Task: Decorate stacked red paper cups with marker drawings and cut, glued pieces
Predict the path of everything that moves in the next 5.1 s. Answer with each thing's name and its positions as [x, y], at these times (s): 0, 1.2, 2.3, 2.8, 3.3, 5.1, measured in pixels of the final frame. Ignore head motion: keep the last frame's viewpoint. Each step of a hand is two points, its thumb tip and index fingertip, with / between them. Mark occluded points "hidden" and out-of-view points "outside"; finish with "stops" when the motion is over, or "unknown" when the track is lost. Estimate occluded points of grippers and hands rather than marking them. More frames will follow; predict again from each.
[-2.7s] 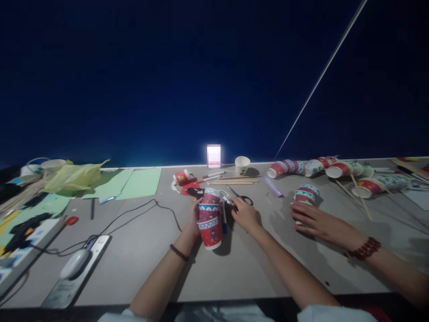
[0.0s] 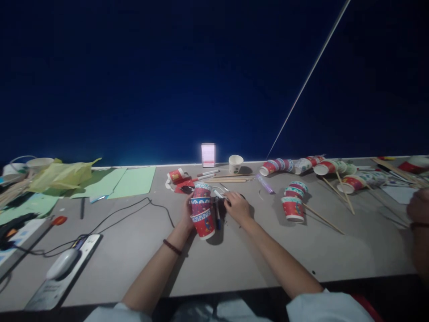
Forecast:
stack of red patterned paper cups: [202, 212] [205, 210] [206, 209] [227, 189] [217, 185] [233, 178]
left hand: [196, 192]/[207, 194] [196, 195]/[208, 194] [197, 191]/[211, 197] [210, 200]/[213, 196] [197, 191]/[200, 188] [183, 188]/[183, 184]
right hand: [227, 200]/[222, 195] [226, 200]/[221, 194] [207, 226]/[207, 223] [217, 205]/[219, 204] [233, 194]/[235, 186] [244, 187]/[243, 189]

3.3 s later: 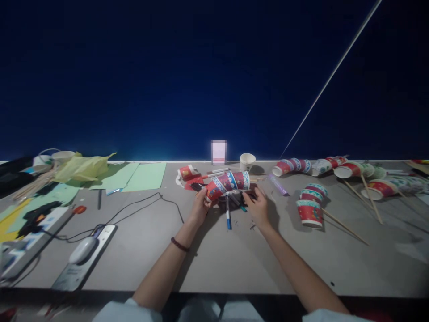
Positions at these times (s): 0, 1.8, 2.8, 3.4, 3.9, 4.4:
stack of red patterned paper cups: [228, 183] [245, 178] [244, 179] [234, 177] stops
cut red paper cup with gold print: [187, 173] [187, 173] [185, 172] [196, 157] [203, 165] [200, 165]
left hand: [208, 188]/[211, 186] [194, 185]/[194, 182] [187, 175]/[184, 166] [196, 165]/[194, 159] [207, 172]/[205, 159] [201, 169]/[196, 157]
right hand: [245, 194]/[246, 186] [256, 187]/[254, 189] [265, 187]/[263, 194] [249, 194]/[249, 198] [239, 201]/[240, 207] [247, 199]/[244, 197]

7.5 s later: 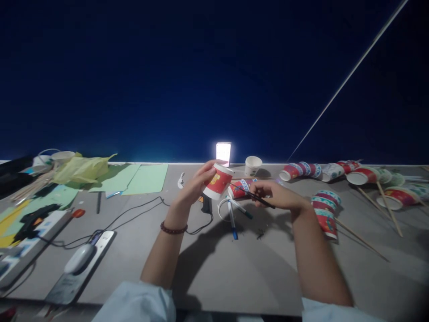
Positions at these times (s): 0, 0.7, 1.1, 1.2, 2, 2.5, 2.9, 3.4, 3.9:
cut red paper cup with gold print: [219, 182] [209, 163] [213, 164] [216, 166] [220, 172] [220, 171] [220, 170] [221, 171] [210, 163]
left hand: [215, 167]/[224, 164] [201, 161]/[203, 149] [206, 162]/[206, 149] [210, 165]/[211, 151] [217, 170]/[219, 153] [216, 169]/[217, 152] [216, 168]/[217, 153] [216, 169]/[218, 155] [203, 158]/[205, 153]

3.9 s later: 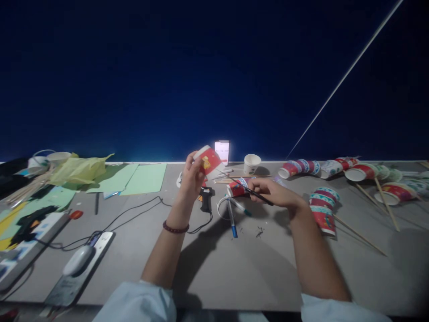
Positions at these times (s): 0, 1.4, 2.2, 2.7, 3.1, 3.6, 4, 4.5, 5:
black-handled scissors: [249, 191] [251, 194] [249, 194] [249, 194] [248, 192] [252, 163] [248, 170] [251, 166] [253, 166]
cut red paper cup with gold print: [208, 162] [218, 182] [217, 182] [215, 178] [212, 171] [209, 170] [223, 179] [225, 182] [228, 188]
left hand: [201, 157]/[204, 152] [217, 169]/[226, 158] [218, 171]/[224, 157] [217, 170]/[221, 158] [216, 171]/[214, 157] [211, 164]/[207, 161] [230, 178]/[226, 164] [231, 179]/[226, 171] [231, 182]/[232, 182]
right hand: [248, 199]/[257, 195] [249, 203]/[258, 196] [246, 201]/[256, 196] [246, 201]/[257, 195] [245, 197]/[257, 194] [247, 175]/[251, 176] [235, 181]/[242, 173] [237, 179]/[244, 172] [238, 179]/[247, 172]

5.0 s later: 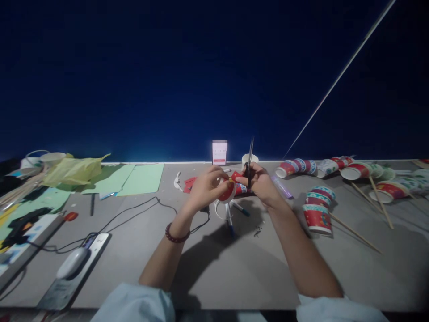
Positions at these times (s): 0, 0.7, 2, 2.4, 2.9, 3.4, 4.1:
black-handled scissors: [249, 165] [248, 167] [286, 158] [272, 158] [254, 162] [250, 163] [247, 166]
cut red paper cup with gold print: [225, 188] [223, 197] [181, 181] [188, 191] [182, 183] stops
small red paper cup piece: [236, 177] [234, 180] [269, 161] [255, 165] [238, 174] [229, 175] [222, 170]
left hand: [228, 182]/[229, 182] [225, 183]/[226, 187] [179, 173]/[181, 173] [188, 185]/[190, 181] [243, 183]/[238, 176] [232, 177]/[226, 174] [228, 171]/[221, 164]
right hand: [235, 178]/[244, 172] [233, 181]/[243, 174] [269, 163]/[279, 160] [254, 167]/[263, 163] [237, 176]/[244, 171] [236, 176]/[243, 171] [234, 178]/[241, 176]

